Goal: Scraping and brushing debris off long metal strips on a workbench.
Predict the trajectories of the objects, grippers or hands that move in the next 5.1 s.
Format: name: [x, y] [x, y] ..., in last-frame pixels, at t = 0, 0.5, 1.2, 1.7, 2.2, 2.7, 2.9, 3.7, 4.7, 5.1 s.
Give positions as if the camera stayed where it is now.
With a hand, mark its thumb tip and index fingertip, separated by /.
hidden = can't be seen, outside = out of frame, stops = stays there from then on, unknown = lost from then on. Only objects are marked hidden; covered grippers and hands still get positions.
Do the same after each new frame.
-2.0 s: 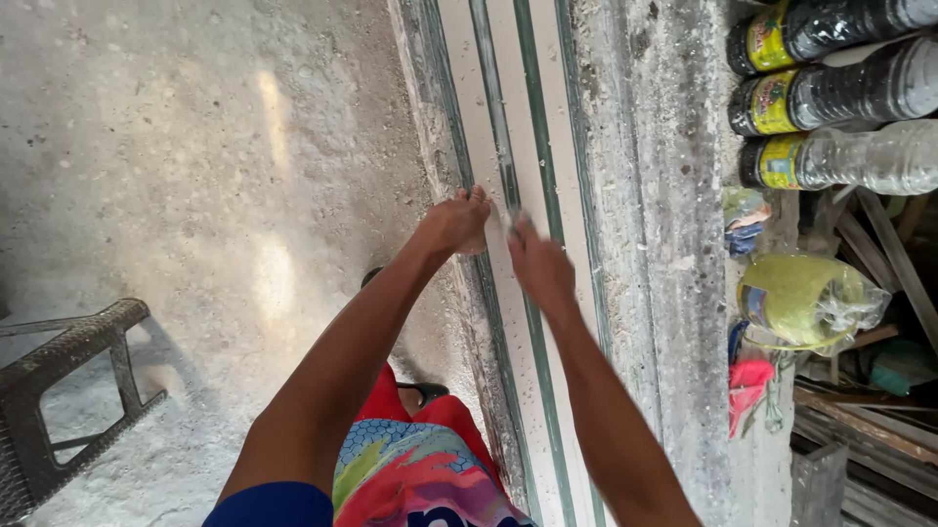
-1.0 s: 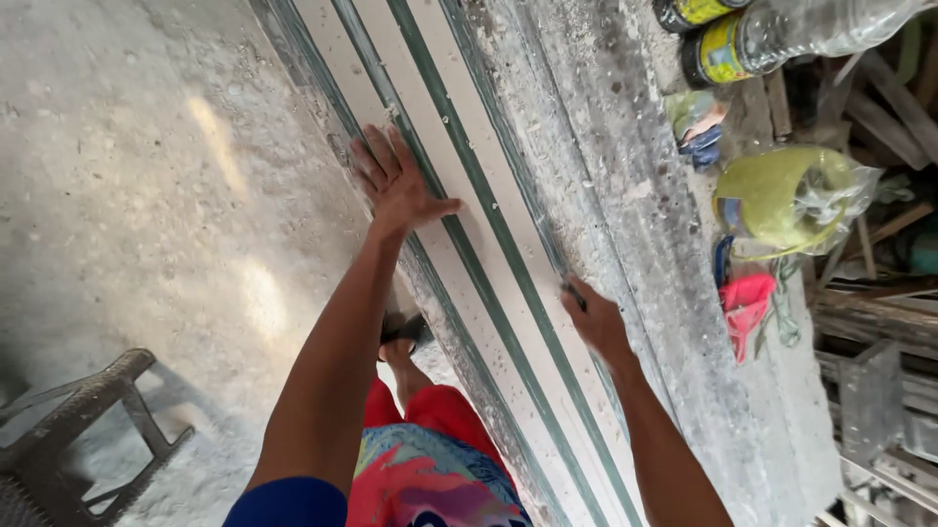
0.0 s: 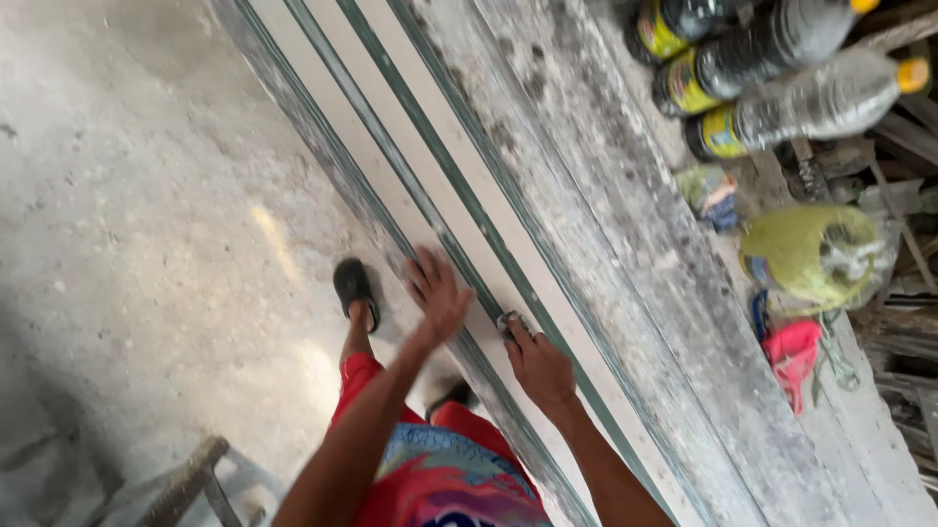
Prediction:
small metal scraper with red handle: [509, 325] [460, 309] [458, 343] [458, 340] [422, 275] [401, 252] [404, 267] [385, 205] [472, 196] [473, 194]
left hand: [474, 288]/[441, 254] [378, 223]/[324, 171] [367, 244]/[336, 174] stops
right hand: [509, 344]/[511, 319] [455, 325]/[460, 302] [454, 362]/[465, 340] [453, 355]/[464, 335] [412, 288]/[423, 269] [390, 263]/[406, 245] [392, 276]/[408, 261] [381, 221]/[392, 202] [465, 209]/[469, 193] [465, 206]/[472, 192]

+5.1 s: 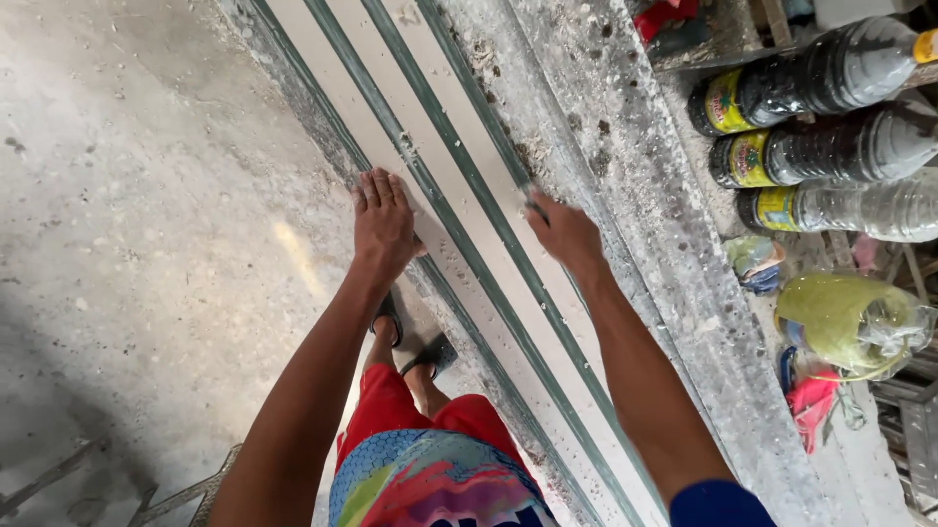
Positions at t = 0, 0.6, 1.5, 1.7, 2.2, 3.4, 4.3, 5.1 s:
small metal scraper with red handle: [532, 201] [497, 106] [435, 186] [421, 192] [425, 201] [354, 93] [378, 100] [382, 80]
left hand: [423, 251]/[392, 175] [428, 245]/[395, 170] [425, 245]/[384, 162] [423, 246]/[384, 167] [371, 170]/[356, 132] [322, 111]/[309, 41] [306, 35]/outside [327, 44]/[315, 22]
right hand: [525, 215]/[529, 197] [491, 119]/[495, 104] [430, 201]/[442, 190] [414, 211]/[424, 194] [417, 220]/[432, 202] [347, 107]/[363, 94] [365, 117]/[378, 101] [372, 94]/[389, 81]

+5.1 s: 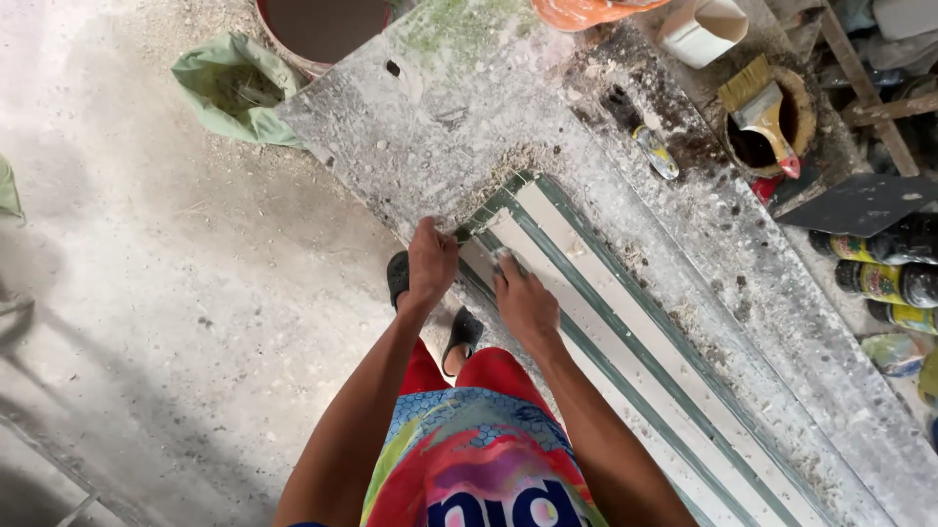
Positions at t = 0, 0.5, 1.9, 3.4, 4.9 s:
small metal scraper with red handle: [500, 261] [493, 241] [572, 286] [523, 238] [537, 252]
left hand: [449, 234]/[437, 217] [452, 241]/[450, 233] [523, 293]/[504, 233] [521, 302]/[507, 250] [514, 315]/[515, 277]
right hand: [495, 277]/[504, 256] [489, 255]/[499, 237] [570, 307]/[571, 282] [523, 254]/[527, 237] [528, 264]/[537, 251]

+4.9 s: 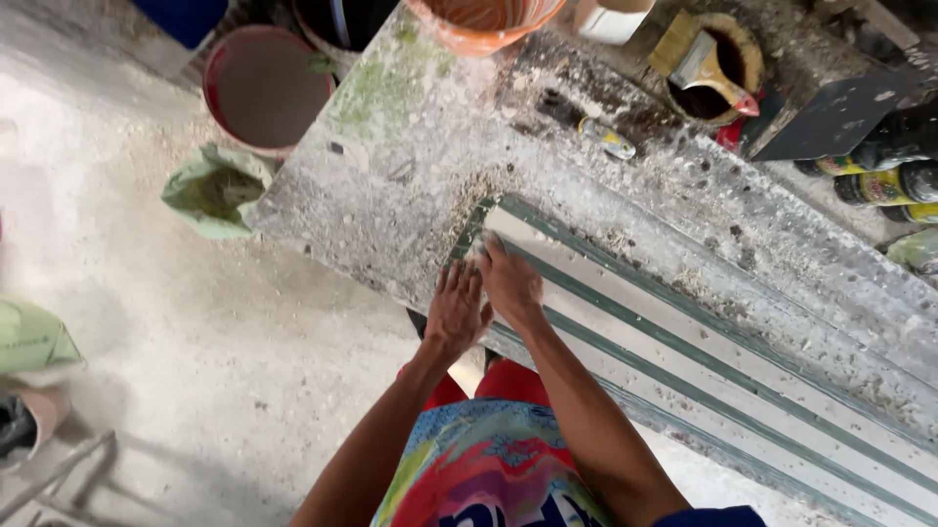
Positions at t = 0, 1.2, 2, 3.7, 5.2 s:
small metal scraper with red handle: [485, 242] [683, 373] [263, 290] hidden [700, 255]
left hand: [489, 308]/[478, 272] [552, 388]/[544, 339] [258, 322]/[234, 312] [225, 362]/[228, 365] [472, 340]/[453, 369]
right hand: [479, 257]/[487, 240] [661, 383]/[674, 356] [285, 297]/[278, 277] [426, 375]/[417, 350] [702, 423]/[713, 419]

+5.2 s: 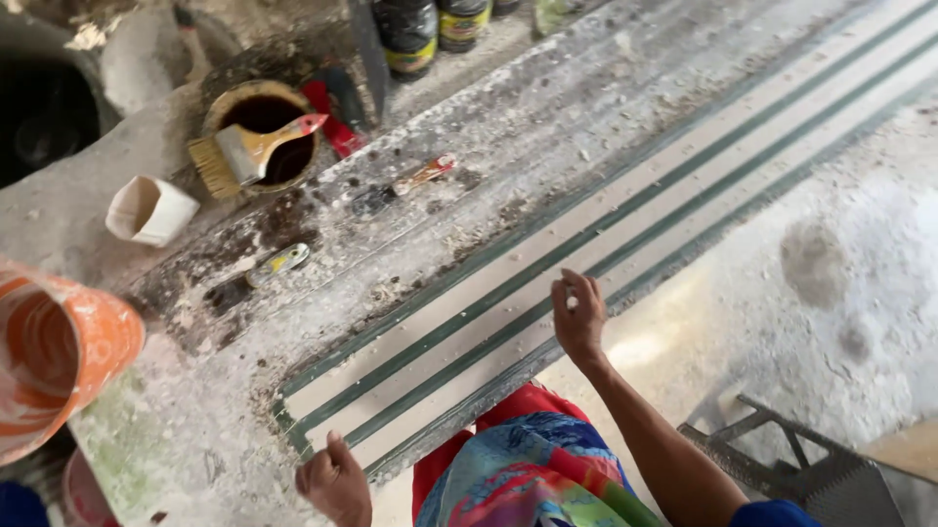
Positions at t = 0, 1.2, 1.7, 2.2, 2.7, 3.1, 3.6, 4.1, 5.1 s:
pink plastic hand brush: hidden outside outside [835, 114] [445, 347] [655, 251] [319, 404] outside outside
right hand: [556, 285]/[560, 272] outside unknown

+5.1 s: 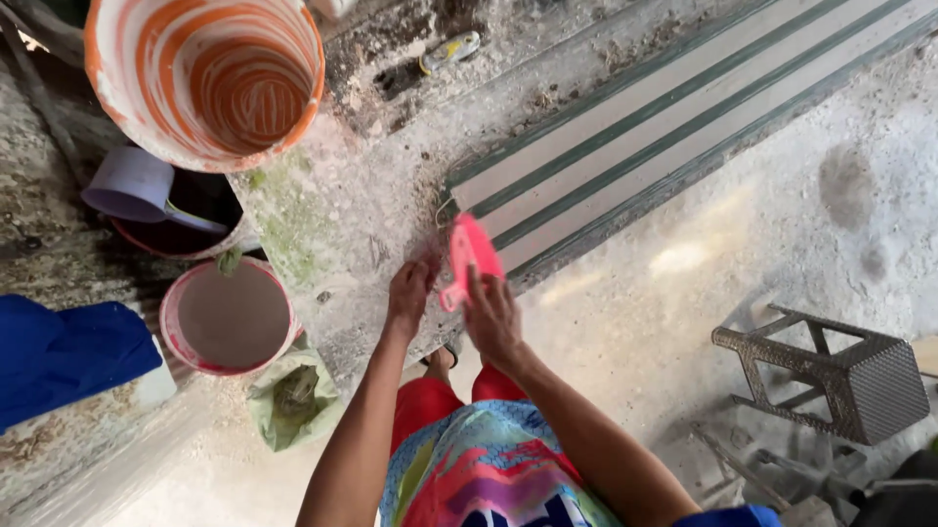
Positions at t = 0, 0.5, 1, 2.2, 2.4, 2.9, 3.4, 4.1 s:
pink plastic hand brush: [471, 259] [470, 284] [473, 240] [405, 112] [392, 211] [377, 242] [418, 253] [391, 219]
left hand: [426, 270]/[433, 274] [412, 276]/[420, 280] [402, 265]/[408, 268] [384, 248]/[343, 226] [379, 257]/[343, 237] [383, 278]/[348, 263] [397, 276]/[371, 250] [380, 297]/[362, 266]
right hand: [472, 297]/[471, 265] [466, 321]/[467, 294] [460, 277]/[469, 242] [432, 139]/[407, 120] [415, 214]/[379, 209] [398, 245]/[368, 238] [433, 285]/[422, 252] [419, 236]/[381, 220]

